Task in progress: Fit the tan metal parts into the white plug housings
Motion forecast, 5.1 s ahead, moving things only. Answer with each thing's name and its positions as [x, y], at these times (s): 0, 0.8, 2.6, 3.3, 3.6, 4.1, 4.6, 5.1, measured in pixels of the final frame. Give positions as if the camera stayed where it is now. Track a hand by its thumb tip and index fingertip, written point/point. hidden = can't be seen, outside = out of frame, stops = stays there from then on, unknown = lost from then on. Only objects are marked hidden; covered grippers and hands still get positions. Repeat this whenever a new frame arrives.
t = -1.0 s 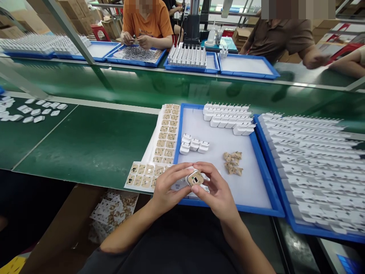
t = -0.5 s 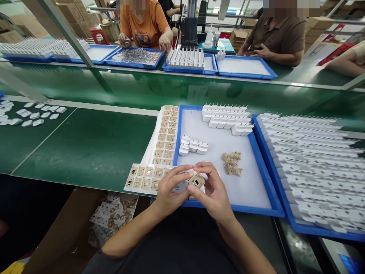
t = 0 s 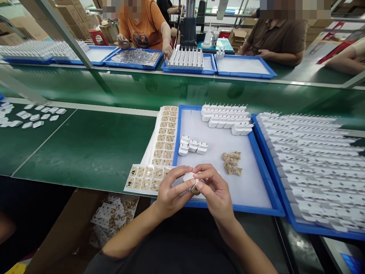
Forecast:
white plug housing: [191, 182] [192, 184] [85, 138] [37, 134] hidden hidden hidden hidden
white plug housing: [184, 150] [184, 150] [184, 150] [184, 150] [184, 150] [182, 149] [179, 140] [191, 169]
white backing sheet with tan parts: [161, 179] [161, 179] [176, 183] [180, 188] [181, 189] [184, 166] stops
tan square part: hidden hidden [170, 176] [177, 178] [181, 179] [195, 174] [193, 176] [194, 191]
left hand: [193, 186]/[197, 182] [194, 189]/[198, 184] [98, 136]/[85, 139] [178, 173]/[183, 165] [179, 172]/[184, 163] [187, 156]/[182, 143] [176, 141]/[172, 138] [185, 175]/[188, 160]
right hand: [197, 181]/[195, 180] [198, 183]/[196, 183] [187, 171]/[180, 167] [185, 176]/[179, 173] [187, 176]/[183, 178] [202, 173]/[201, 174] [198, 172]/[196, 174] [199, 181]/[198, 182]

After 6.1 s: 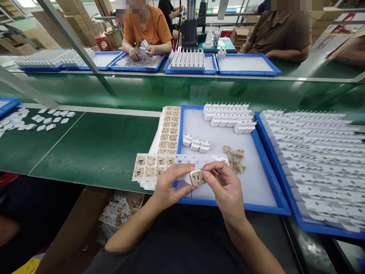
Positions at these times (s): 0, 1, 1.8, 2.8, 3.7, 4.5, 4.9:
white plug housing: [194, 177] [193, 176] [196, 172] [198, 178] [200, 178] [96, 132] [94, 131]
white backing sheet with tan parts: [182, 162] [182, 162] [182, 162] [182, 162] [182, 162] [185, 168] [185, 172]
tan square part: [197, 178] [194, 178] [198, 176] [198, 185] [198, 182] hidden hidden
left hand: [195, 185]/[195, 168] [194, 184]/[195, 168] [194, 181]/[193, 172] [196, 187]/[197, 180] [197, 188]/[196, 173] [105, 132]/[89, 129] [115, 131]/[101, 127]
right hand: [205, 170]/[205, 172] [198, 171]/[201, 171] [194, 176]/[194, 168] [201, 176]/[197, 176] [203, 182]/[201, 182] [200, 164]/[195, 159] [193, 162]/[186, 159]

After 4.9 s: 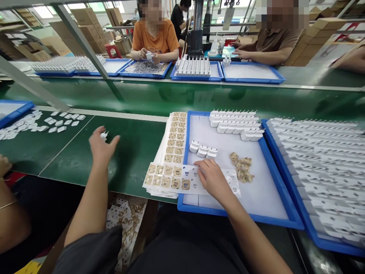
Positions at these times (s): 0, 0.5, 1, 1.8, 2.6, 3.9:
white plug housing: [194, 147] [194, 147] [194, 147] [193, 145] [198, 175] [200, 183]
tan square part: [185, 184] [185, 184] [187, 191] [202, 184] [207, 201] [206, 185]
left hand: [124, 135]/[111, 131] [188, 182]/[194, 171] [190, 177]/[196, 167] [192, 149]/[193, 144] [201, 184]/[193, 171] [206, 190]/[202, 175]
right hand: [200, 169]/[193, 165] [204, 173]/[198, 167] [191, 185]/[187, 187] [209, 181]/[209, 183] [210, 193]/[210, 195] [211, 179]/[212, 180]

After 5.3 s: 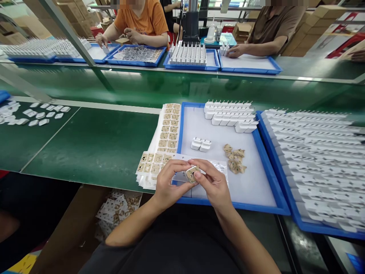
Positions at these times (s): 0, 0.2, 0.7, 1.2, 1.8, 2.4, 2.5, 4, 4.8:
white plug housing: [190, 174] [192, 174] [195, 175] [198, 179] [199, 180] [198, 180] [196, 178] [195, 175] [194, 173]
tan square part: [193, 174] [195, 175] [196, 178] [198, 183] [199, 184] [198, 183] [196, 181] stops
left hand: [196, 179]/[190, 168] [197, 178]/[192, 169] [198, 180]/[194, 173] [200, 183]/[197, 177] [200, 184]/[198, 179] [201, 187]/[195, 176] [200, 186]/[195, 175] [196, 182]/[196, 177] [195, 178]/[192, 169]
right hand: [195, 171]/[190, 162] [196, 171]/[190, 163] [200, 170]/[190, 163] [201, 173]/[193, 169] [202, 174]/[193, 170] [202, 175]/[196, 169] [202, 175]/[200, 173] [202, 177]/[199, 173] [204, 185]/[197, 186]

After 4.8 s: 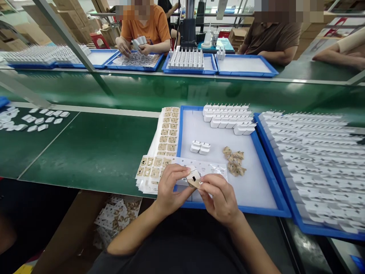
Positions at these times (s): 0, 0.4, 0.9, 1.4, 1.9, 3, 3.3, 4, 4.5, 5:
white plug housing: [193, 177] [137, 139] [83, 136] [81, 134] hidden hidden hidden hidden hidden hidden
white plug housing: [196, 146] [196, 146] [196, 146] [196, 146] [196, 146] [196, 146] [196, 146] [196, 146] [196, 146] [189, 162]
white backing sheet with tan parts: [183, 167] [183, 167] [181, 172] [178, 178] [193, 184] [200, 178] [206, 171] stops
tan square part: [195, 183] [236, 156] hidden hidden hidden hidden hidden hidden hidden hidden
tan square part: hidden hidden hidden hidden [188, 176] [199, 178] [208, 166] [202, 177] [220, 170] [200, 182]
left hand: [195, 182]/[191, 173] [142, 144]/[131, 134] [93, 133]/[84, 140] [169, 163]/[174, 159] [185, 167]/[187, 164] [192, 180]/[197, 168] [193, 167]/[195, 159] [199, 183]/[201, 179] [195, 154]/[202, 141] [190, 170]/[186, 153]
right hand: [203, 189]/[197, 190] [238, 158]/[238, 155] [197, 166]/[191, 158] [202, 169]/[193, 166] [191, 172]/[184, 168] [203, 178]/[201, 168] [213, 168]/[213, 161] [205, 174]/[200, 170] [218, 168]/[216, 170] [208, 177]/[207, 178]

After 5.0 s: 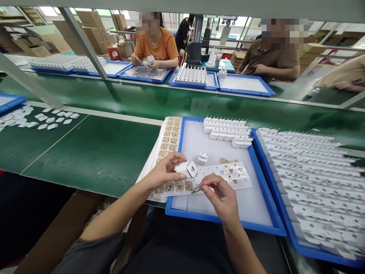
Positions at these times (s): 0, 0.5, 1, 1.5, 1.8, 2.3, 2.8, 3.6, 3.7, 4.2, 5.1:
white plug housing: [186, 170] [188, 183] [190, 189] [191, 189] [189, 189] [188, 189] [188, 186] [192, 189] stops
tan square part: [196, 190] [189, 207] [196, 191] [195, 190] [193, 190] [191, 190] [191, 188] [193, 193] stops
left hand: [187, 178]/[185, 161] [189, 195]/[193, 172] [192, 201]/[197, 179] [191, 200]/[197, 179] [192, 200]/[198, 179] [192, 200]/[196, 180] [193, 197]/[190, 177] [195, 195]/[196, 183] [194, 195]/[196, 184] [195, 197]/[196, 185] [194, 202]/[195, 181]
right hand: [204, 185]/[203, 186] [196, 200]/[196, 202] [202, 184]/[202, 186] [201, 184]/[201, 186] [198, 184]/[200, 185] [195, 184]/[198, 178] [197, 184]/[193, 179] [195, 185]/[195, 185] [195, 185]/[196, 186] [197, 185]/[197, 188] [201, 200]/[199, 203]

